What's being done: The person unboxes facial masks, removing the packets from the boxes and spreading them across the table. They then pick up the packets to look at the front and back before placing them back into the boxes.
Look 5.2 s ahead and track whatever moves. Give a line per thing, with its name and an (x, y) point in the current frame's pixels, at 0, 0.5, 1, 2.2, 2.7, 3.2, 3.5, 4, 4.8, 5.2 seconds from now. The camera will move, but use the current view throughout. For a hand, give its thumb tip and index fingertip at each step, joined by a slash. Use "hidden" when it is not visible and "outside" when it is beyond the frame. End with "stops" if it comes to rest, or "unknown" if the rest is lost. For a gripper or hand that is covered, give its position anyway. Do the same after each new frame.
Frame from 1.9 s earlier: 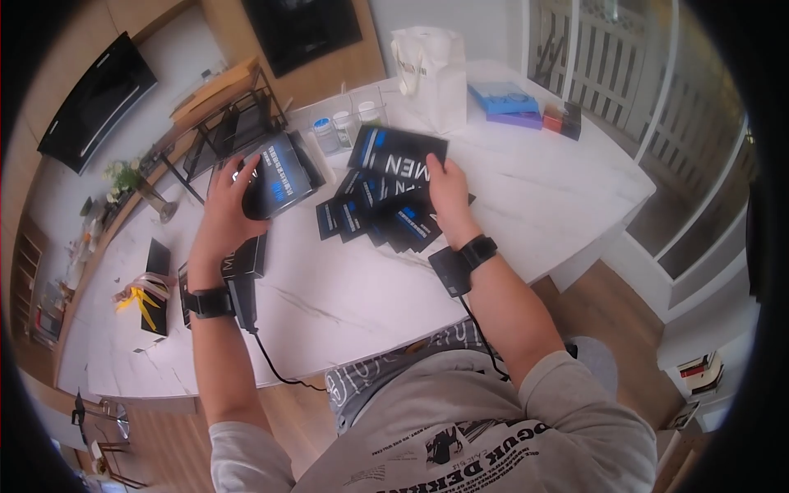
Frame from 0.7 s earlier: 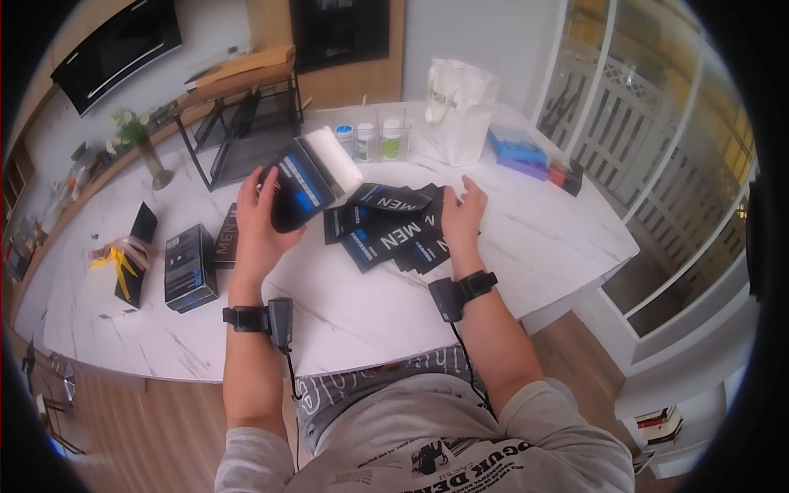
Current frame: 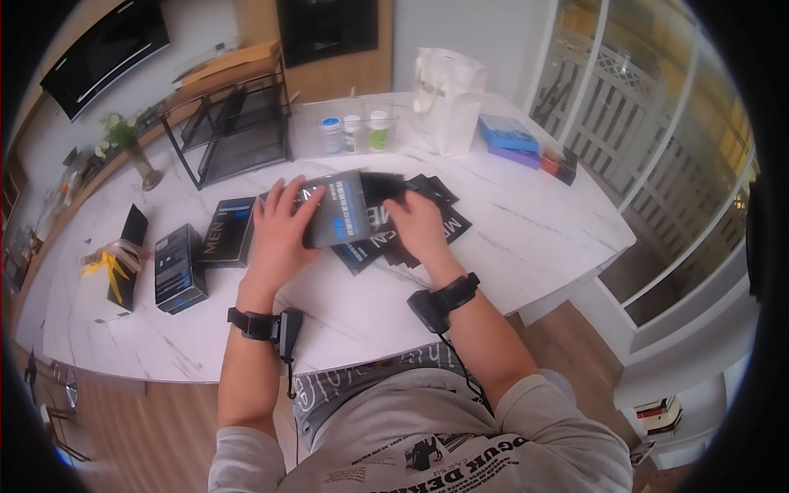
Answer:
black MEN mask box: (318, 212) (291, 186) (341, 222) (296, 201) (304, 187) (308, 197) (284, 172) (345, 204) (341, 206) (333, 206)
black MEN mask packet: (380, 203) (389, 205) hidden (366, 232) (366, 232) (366, 232) (366, 232) hidden hidden hidden
bunch of black MEN mask packets: hidden hidden hidden (389, 183) (392, 213) (392, 213) (392, 213) hidden hidden hidden
black MEN mask packet: hidden hidden hidden hidden hidden (383, 178) (390, 183) (390, 189) (390, 198) (390, 198)
left hand: (311, 250)/(322, 190) (288, 227)/(270, 168) (324, 254)/(345, 200) (290, 237)/(286, 179) (293, 226)/(279, 170) (304, 230)/(289, 172) (299, 219)/(234, 168) (328, 241)/(313, 179) (332, 247)/(327, 183) (336, 248)/(325, 183)
right hand: (388, 203)/(396, 204) (424, 184)/(433, 166) (371, 216)/(380, 214) (419, 181)/(420, 196) (419, 181)/(426, 169) (416, 180)/(409, 189) (425, 187)/(427, 183) (406, 190)/(388, 169) (381, 206)/(377, 176) (362, 224)/(375, 178)

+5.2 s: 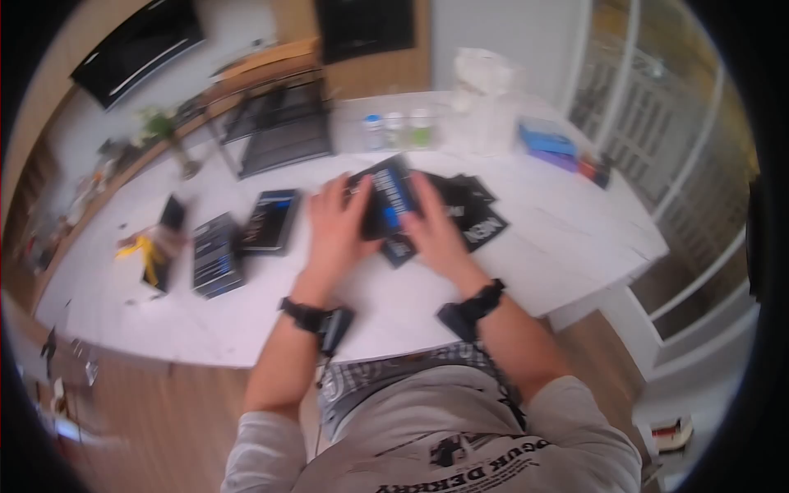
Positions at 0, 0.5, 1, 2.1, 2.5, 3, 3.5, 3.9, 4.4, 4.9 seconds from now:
black MEN mask box: (376, 200) (195, 210) (202, 241) stops
black MEN mask box: (270, 222) (270, 222) (281, 220) (387, 218) (399, 209) (394, 186) (414, 145) (387, 171) (327, 184) (319, 190)
stack of black MEN mask packets: hidden hidden hidden hidden hidden (400, 205) (406, 204) (421, 196) (434, 174) (441, 162)
left hand: (376, 241)/(368, 178) (211, 224)/(183, 207) (303, 209)/(279, 192) (364, 260)/(379, 191) (361, 254)/(375, 177) (350, 226)/(400, 166) (343, 200)/(410, 151) (329, 220)/(369, 148) (329, 227)/(305, 167) (333, 230)/(305, 170)
right hand: (404, 219)/(417, 174) (417, 207)/(410, 199) (414, 210)/(409, 210) (407, 222)/(406, 190) (419, 211)/(415, 195) (433, 190)/(405, 196) (430, 192)/(415, 188) (454, 183)/(444, 182) (469, 160)/(466, 163) (477, 147)/(480, 154)

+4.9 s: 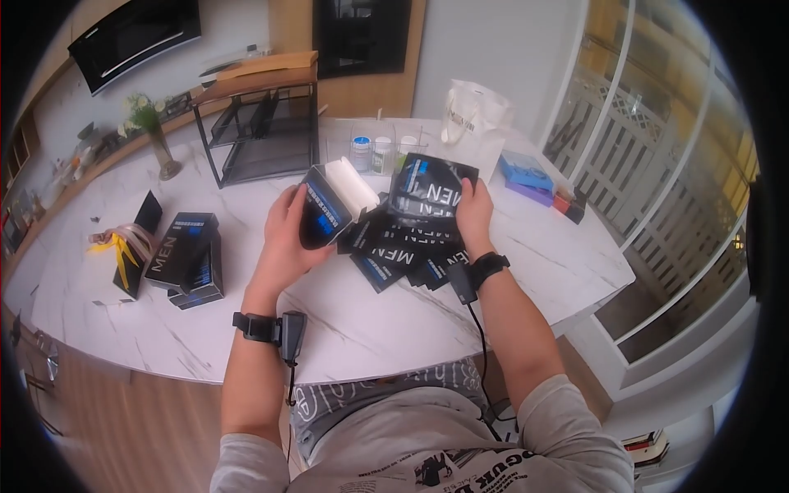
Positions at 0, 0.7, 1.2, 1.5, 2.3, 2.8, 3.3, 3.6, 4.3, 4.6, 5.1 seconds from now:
black MEN mask box: (328, 207) (331, 210) (333, 212) (334, 212) (350, 205) (360, 225) (359, 224) (335, 220) (259, 238) stops
stack of black MEN mask packets: (432, 190) (436, 190) (432, 193) (416, 209) (429, 217) (429, 217) (429, 217) (429, 217) (427, 217) (421, 215) (436, 210)
fan of black MEN mask packets: hidden hidden hidden hidden hidden hidden hidden hidden (363, 269) (366, 249) (366, 243)
right hand: (467, 178)/(468, 185) (468, 179)/(472, 185) (457, 185)/(458, 196) (438, 192)/(444, 200) (384, 262)/(397, 190) (381, 246)/(383, 206) (367, 258)/(380, 205) (372, 252)/(377, 210) (465, 205)/(460, 202) (405, 241)/(414, 213) (422, 228)/(420, 225)

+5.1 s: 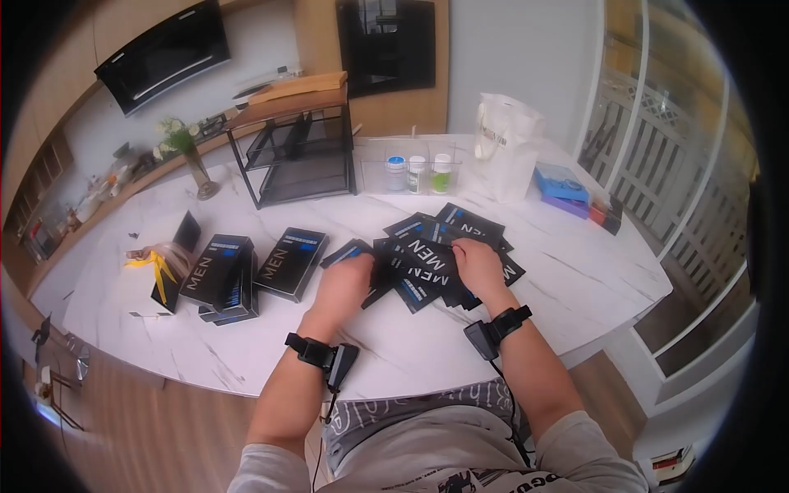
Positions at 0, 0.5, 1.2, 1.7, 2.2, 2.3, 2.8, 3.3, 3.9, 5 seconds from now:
fan of black MEN mask packets: (401, 265) (385, 269) (442, 230) (396, 252) (407, 232) (406, 232) (407, 235) (406, 236) (408, 235) (414, 227)
left hand: (367, 269)/(366, 266) (349, 239)/(350, 240) (364, 289)/(361, 282) (337, 237)/(341, 231) (399, 276)/(407, 273) (393, 276)/(398, 273) (395, 273)/(397, 274) (396, 276)/(400, 276) (397, 279)/(400, 278) (401, 264)/(403, 268)
right hand: (456, 248)/(455, 245) (397, 283)/(404, 244) (456, 241)/(445, 234) (429, 259)/(418, 254) (435, 251)/(424, 245) (432, 254)/(421, 248) (430, 260)/(423, 250) (431, 258)/(424, 249) (429, 260)/(425, 252) (432, 250)/(429, 246)

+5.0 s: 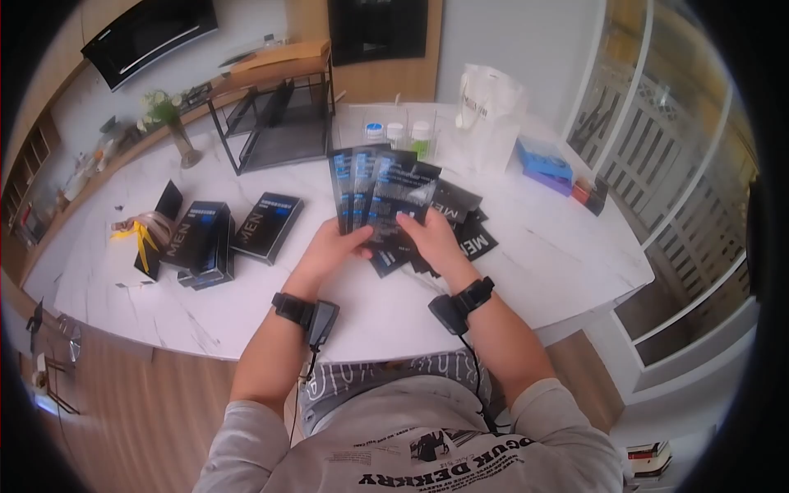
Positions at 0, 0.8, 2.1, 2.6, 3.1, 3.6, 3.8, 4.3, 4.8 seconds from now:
fan of black MEN mask packets: (382, 192) (388, 198) (381, 190) (382, 189) (374, 189) (407, 197) (398, 202) (392, 197) (385, 198)
left hand: (368, 228)/(370, 232) (372, 236)/(378, 236) (367, 234)/(374, 234) (368, 236)/(376, 233) (370, 234)/(365, 202) (365, 227)/(374, 225) (370, 235)/(378, 234) (363, 233)/(365, 232) (363, 235)/(361, 234)
right hand: (400, 216)/(398, 212) (407, 219)/(402, 216) (399, 223)/(395, 215) (401, 222)/(396, 214) (373, 249)/(378, 207) (406, 223)/(398, 208) (402, 232)/(398, 212) (405, 232)/(402, 211) (399, 240)/(400, 217)

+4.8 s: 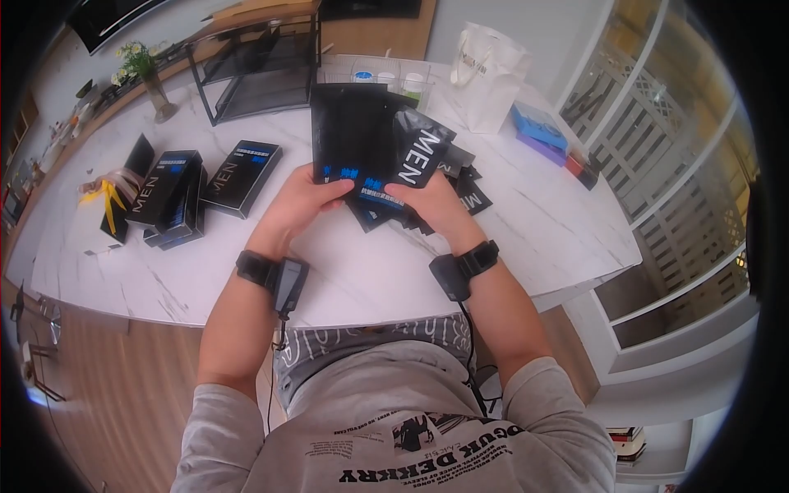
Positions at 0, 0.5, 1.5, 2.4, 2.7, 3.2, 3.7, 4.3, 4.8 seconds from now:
left hand: (349, 181)/(346, 180) (347, 184)/(346, 177) (352, 181)/(357, 170) (344, 176)/(345, 164) (347, 180)/(349, 173) (346, 179)/(349, 172) (348, 184)/(350, 178) stops
right hand: (389, 189)/(391, 164) (399, 178)/(399, 154) (394, 173)/(390, 162) (413, 159)/(408, 149) (406, 164)/(400, 153) stops

